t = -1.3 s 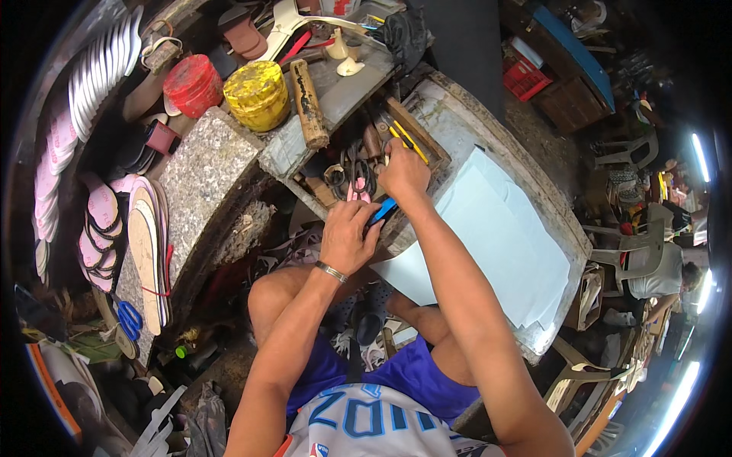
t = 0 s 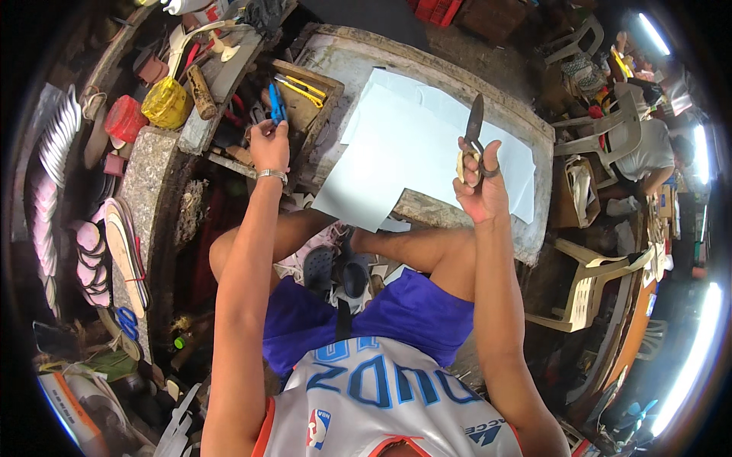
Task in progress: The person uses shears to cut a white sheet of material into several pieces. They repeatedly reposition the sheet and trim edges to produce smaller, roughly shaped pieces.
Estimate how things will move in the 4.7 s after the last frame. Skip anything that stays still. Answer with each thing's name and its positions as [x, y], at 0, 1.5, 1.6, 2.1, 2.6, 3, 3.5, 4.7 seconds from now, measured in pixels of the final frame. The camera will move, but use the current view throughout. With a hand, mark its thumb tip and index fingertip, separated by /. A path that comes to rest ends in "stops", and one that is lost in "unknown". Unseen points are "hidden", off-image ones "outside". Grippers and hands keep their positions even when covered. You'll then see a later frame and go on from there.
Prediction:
large metal shears: [472, 139] [490, 150] [490, 147] [483, 149] [491, 154] [495, 157] [523, 163] [525, 172]
wooden drawer: [284, 123] [255, 111] [259, 104] [256, 111] stops
left hand: [283, 121]/[272, 122] [245, 147]/[244, 127] [245, 149]/[245, 129] [306, 213]/[290, 197] [333, 211]/[329, 206] [326, 219]/[327, 213] [336, 218]/[332, 208] [313, 219]/[308, 211]
right hand: [501, 143]/[461, 144] [511, 150]/[480, 147] [510, 149]/[479, 146] [503, 147]/[473, 149] [512, 151]/[483, 152] [515, 154]/[486, 154] [536, 170]/[514, 156] [528, 171]/[513, 160]

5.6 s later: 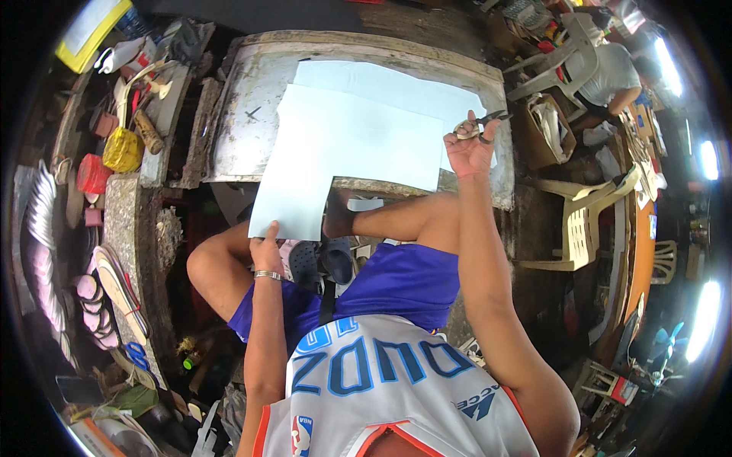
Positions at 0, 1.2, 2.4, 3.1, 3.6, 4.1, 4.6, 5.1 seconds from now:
left hand: [275, 222]/[270, 216] [265, 216]/[262, 215] [288, 355]/[303, 355] [286, 361]/[301, 361] [286, 348]/[298, 353] [290, 355]/[305, 358] [293, 358]/[305, 364] [289, 357]/[290, 356]
right hand: [500, 123]/[471, 114] [502, 122]/[474, 114] [489, 112]/[461, 104] [496, 118]/[463, 105] [499, 128]/[470, 116] [489, 119]/[462, 111] [487, 120]/[461, 113] [477, 121]/[457, 116]

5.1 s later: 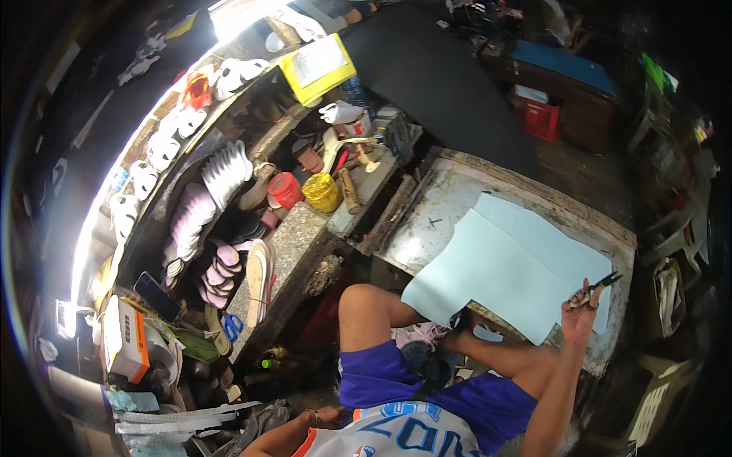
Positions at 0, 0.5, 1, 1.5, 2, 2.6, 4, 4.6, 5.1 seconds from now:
large white sheet: [486, 271] [486, 271] [486, 271] [486, 271] [494, 273] [457, 222] [503, 272] stops
left hand: [349, 415]/[349, 416] [340, 400]/[337, 393] [365, 364]/[355, 359] [445, 276]/[432, 248] [443, 265]/[442, 247] [453, 173]/[457, 169] [417, 273]/[398, 265] [412, 273]/[403, 267] [446, 282]/[444, 281]
right hand: [600, 287]/[586, 279] [598, 288]/[582, 281] [575, 284]/[569, 284] [580, 289]/[578, 292] [590, 291]/[586, 295] [591, 288]/[586, 291] [579, 284]/[567, 287] [592, 286]/[576, 288] [587, 287]/[571, 288]

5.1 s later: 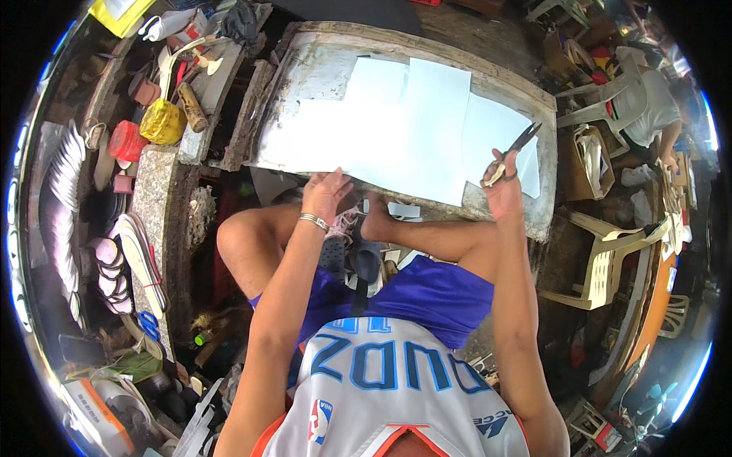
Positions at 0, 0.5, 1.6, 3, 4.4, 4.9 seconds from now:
large metal shears: [509, 153] [406, 242] [391, 246] [391, 246] [389, 239] [389, 235]
left hand: [339, 169]/[335, 169] [383, 174]/[377, 179] [383, 192]/[381, 198] [380, 203]/[376, 205] stops
right hand: [516, 152]/[493, 151] [403, 263]/[388, 264] [387, 263]/[381, 277] [384, 260]/[377, 269] [380, 253]/[376, 269] [376, 250]/[375, 262]

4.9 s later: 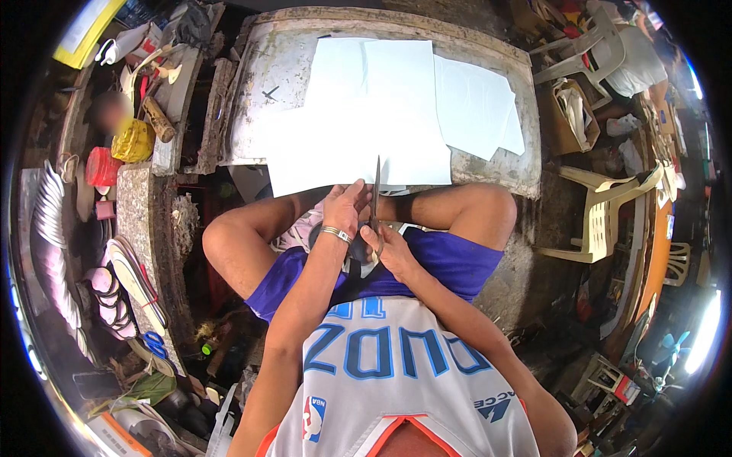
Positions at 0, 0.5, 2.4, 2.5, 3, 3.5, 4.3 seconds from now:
large metal shears: [375, 211] [378, 211] [378, 134] [377, 137] [440, 184] [415, 215] [381, 240]
large white sheet: [377, 123] [377, 122] [401, 105] [411, 107] stops
small squarish white sheet piece: hidden hidden hidden [321, 146] [339, 135] [348, 130] [346, 156]
left hand: [360, 180]/[355, 181] [359, 179]/[354, 182] [359, 177]/[351, 183] [359, 177]/[350, 184] [389, 135]/[397, 138] [314, 140]/[293, 118] [331, 187]/[323, 178]
right hand: [364, 228]/[366, 241] [362, 231]/[369, 239] [371, 139]/[370, 158] [367, 148]/[373, 165] [437, 200]/[421, 199] [409, 234]/[397, 231] [379, 270]/[392, 261]

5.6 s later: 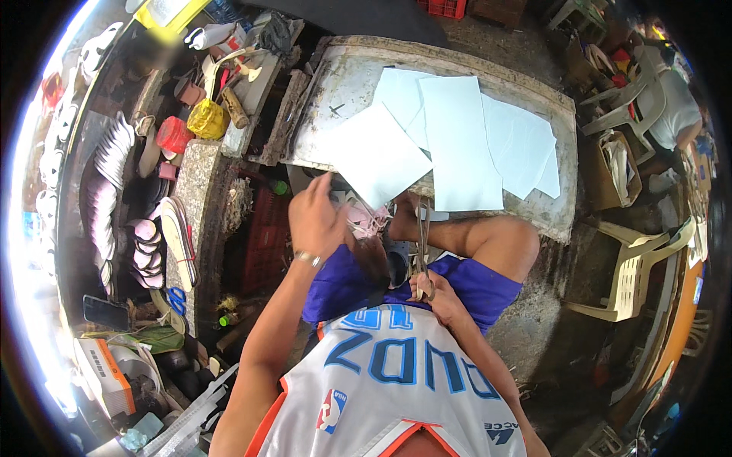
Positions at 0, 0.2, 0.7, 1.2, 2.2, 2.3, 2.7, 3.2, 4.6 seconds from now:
large metal shears: [422, 254] [426, 250] [427, 249] [424, 246] [421, 233] [417, 226] [394, 232] [377, 245] [389, 223]
small squarish white sheet piece: [376, 154] [376, 154] [376, 154] [376, 154] [376, 154] [376, 154] [376, 157] [361, 151] [385, 159]
left hand: [343, 209]/[327, 179] [305, 269]/[290, 259] [322, 330]/[330, 336] [324, 347]/[329, 347] [305, 276]/[307, 270] [319, 234]/[318, 229] [381, 188]/[370, 182] [356, 171]/[350, 147] [362, 172]/[354, 131]
right hand: [420, 274]/[411, 283] [424, 269]/[413, 280] [427, 265]/[418, 279] [422, 262]/[414, 276] [416, 253]/[410, 264] [413, 248]/[405, 257] [394, 255]/[383, 268] [374, 266]/[376, 285] [369, 262]/[386, 260]

